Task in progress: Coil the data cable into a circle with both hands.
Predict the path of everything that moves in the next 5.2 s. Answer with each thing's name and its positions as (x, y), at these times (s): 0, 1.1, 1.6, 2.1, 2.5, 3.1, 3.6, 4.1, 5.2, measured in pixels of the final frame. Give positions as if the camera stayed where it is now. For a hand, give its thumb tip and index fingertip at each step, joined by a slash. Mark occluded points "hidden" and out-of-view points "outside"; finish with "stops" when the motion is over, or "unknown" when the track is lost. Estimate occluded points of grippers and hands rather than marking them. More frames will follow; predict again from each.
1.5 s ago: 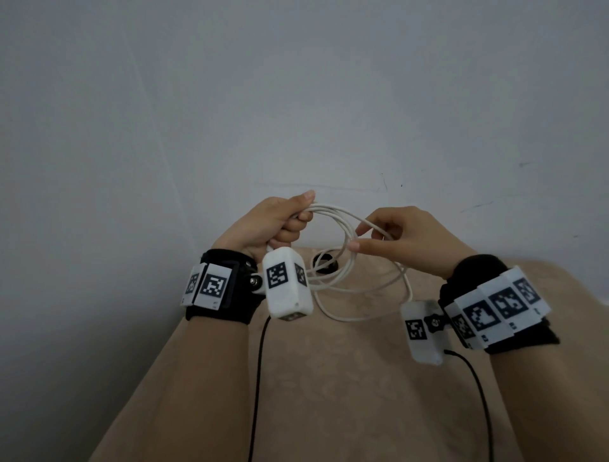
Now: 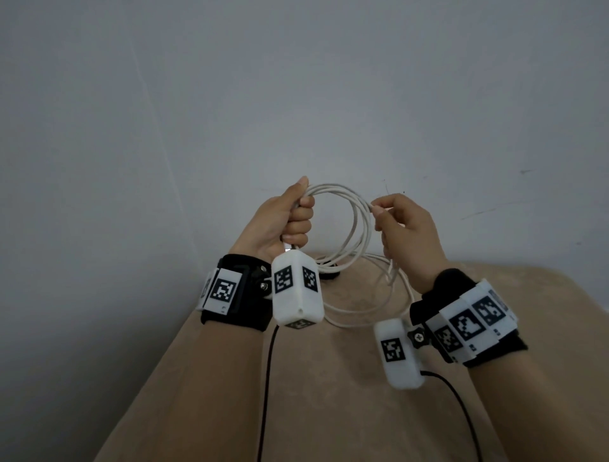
white data cable: (331, 233) (343, 249) (346, 264) (332, 246) (331, 247) (315, 249) (302, 232) (330, 232) (333, 219)
left hand: (306, 177)/(300, 203) (328, 190)/(335, 224) (354, 209)/(344, 236) (319, 187)/(312, 216) (318, 192)/(308, 218) (305, 200)/(288, 222) (272, 171)/(260, 198) (322, 174)/(306, 203) (310, 162)/(305, 191)
right hand: (376, 205)/(371, 211) (359, 212)/(366, 236) (345, 225)/(346, 241) (372, 223)/(366, 204) (367, 236)/(375, 224) (423, 201)/(411, 205) (407, 224)/(400, 209) (327, 228)/(325, 208) (337, 225)/(345, 210)

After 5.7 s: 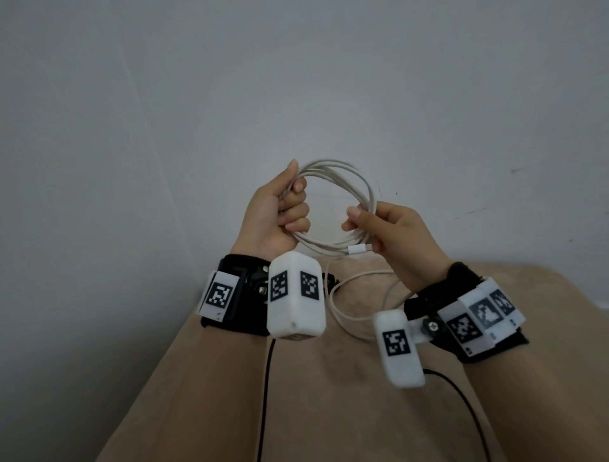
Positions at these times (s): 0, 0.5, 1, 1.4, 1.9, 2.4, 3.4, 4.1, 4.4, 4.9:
white data cable: (330, 211) (338, 208) (334, 240) (342, 268) (340, 253) (310, 227) (336, 227) (344, 285) (345, 284) (344, 241)
left hand: (295, 161)/(294, 189) (300, 168)/(300, 195) (314, 178)/(318, 224) (365, 208)/(346, 253) (354, 187)/(321, 216) (279, 163)/(261, 197) (311, 171)/(304, 204) (343, 198)/(340, 262) (351, 219)/(339, 260) (324, 176)/(314, 213)
right hand: (349, 210)/(348, 222) (377, 192)/(362, 203) (355, 210)/(350, 231) (341, 235)/(345, 255) (384, 185)/(368, 228) (378, 216)/(373, 223) (352, 214)/(363, 228) (338, 247)/(350, 263) (337, 244)/(344, 260) (370, 203)/(363, 210)

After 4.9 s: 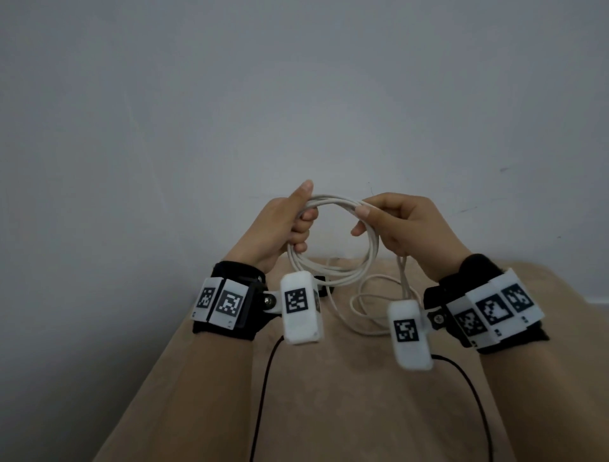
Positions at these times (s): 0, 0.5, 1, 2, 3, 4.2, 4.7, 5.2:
white data cable: (335, 243) (353, 251) (362, 259) (333, 233) (334, 246) (301, 233) (295, 229) (297, 229)
left hand: (314, 179)/(305, 216) (325, 198)/(336, 232) (373, 198)/(348, 235) (326, 174)/(307, 208) (339, 188)/(314, 218) (263, 183)/(256, 208) (252, 183)/(248, 206) (254, 182)/(252, 206)
right hand: (360, 204)/(353, 211) (366, 215)/(363, 228) (362, 217)/(362, 230) (341, 227)/(346, 220) (364, 207)/(358, 212) (370, 226)/(404, 220) (378, 215)/(373, 229) (376, 221)/(371, 229)

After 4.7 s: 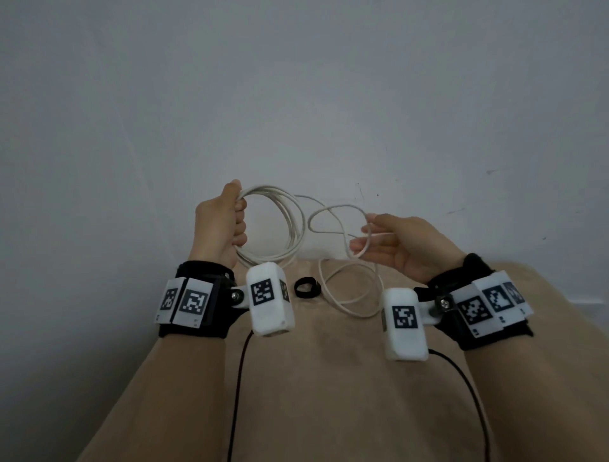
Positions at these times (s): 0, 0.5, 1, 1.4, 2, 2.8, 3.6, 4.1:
white data cable: (284, 230) (285, 230) (285, 230) (280, 232) (278, 232) (282, 237) (271, 235) (273, 217)
left hand: (239, 182)/(235, 206) (241, 182)/(239, 206) (241, 187)/(238, 209) (236, 186)/(232, 208) (233, 188)/(228, 210) (244, 192)/(236, 215) (225, 199)/(218, 219) (226, 164)/(218, 192)
right hand: (366, 216)/(361, 230) (365, 222)/(360, 230) (352, 216)/(357, 197) (347, 222)/(358, 200) (349, 225)/(360, 210) (386, 181)/(358, 198) (365, 206)/(379, 210) (350, 248)/(338, 214)

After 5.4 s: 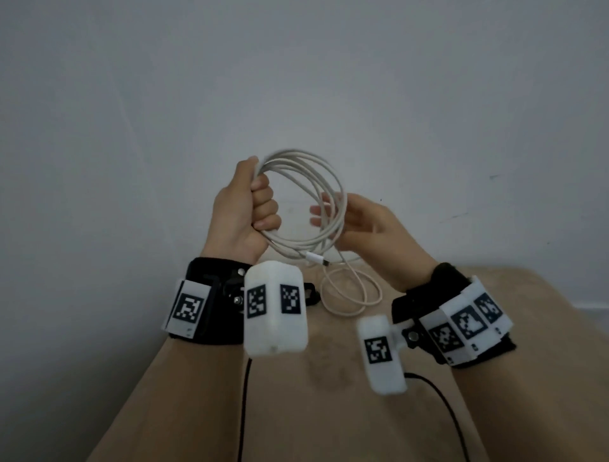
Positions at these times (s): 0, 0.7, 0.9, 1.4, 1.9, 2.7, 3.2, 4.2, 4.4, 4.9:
white data cable: (303, 210) (289, 210) (308, 221) (328, 226) (327, 224) (327, 270) (319, 254) (331, 225) (334, 224) (331, 257)
left hand: (257, 159)/(250, 188) (243, 168)/(234, 194) (271, 174)/(261, 200) (292, 179)/(283, 207) (297, 185)/(322, 194) (331, 224)/(332, 247) (314, 194)/(298, 222) (292, 174)/(287, 207) (300, 175)/(295, 209) (320, 198)/(316, 229)
right hand: (331, 242)/(320, 200) (378, 202)/(374, 224) (360, 195)/(339, 214) (351, 214)/(342, 209) (363, 212)/(355, 206) (342, 238)/(338, 250) (351, 217)/(344, 214) (337, 219)/(344, 207) (344, 215)/(350, 225) (335, 233)/(342, 246)

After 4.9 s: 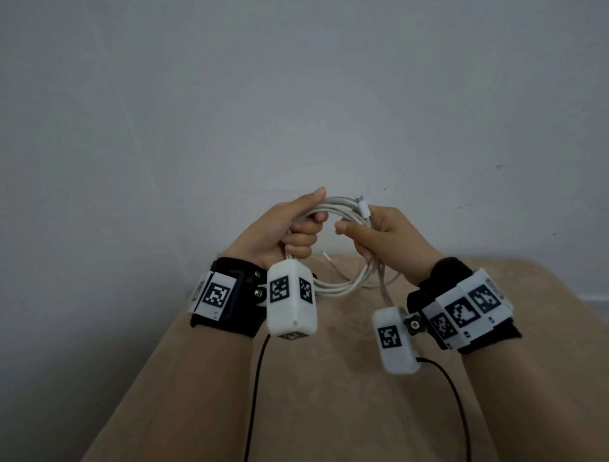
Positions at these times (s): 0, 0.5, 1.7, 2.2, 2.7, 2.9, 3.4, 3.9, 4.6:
white data cable: (335, 247) (340, 235) (302, 237) (311, 234) (325, 224) (329, 219) (339, 221) (338, 230) (336, 254)
left hand: (324, 186)/(320, 217) (326, 201)/(337, 210) (283, 181)/(265, 207) (289, 181)/(279, 206) (297, 178)/(288, 205) (297, 180)/(294, 204) (308, 187)/(319, 205) (305, 182)/(324, 200) (329, 200)/(315, 230)
right hand: (338, 222)/(346, 236) (357, 207)/(369, 222) (356, 226)/(360, 227) (338, 213)/(338, 194) (344, 212)/(346, 220) (362, 194)/(345, 197) (373, 197)/(366, 169) (363, 205)/(348, 183) (352, 203)/(335, 212)

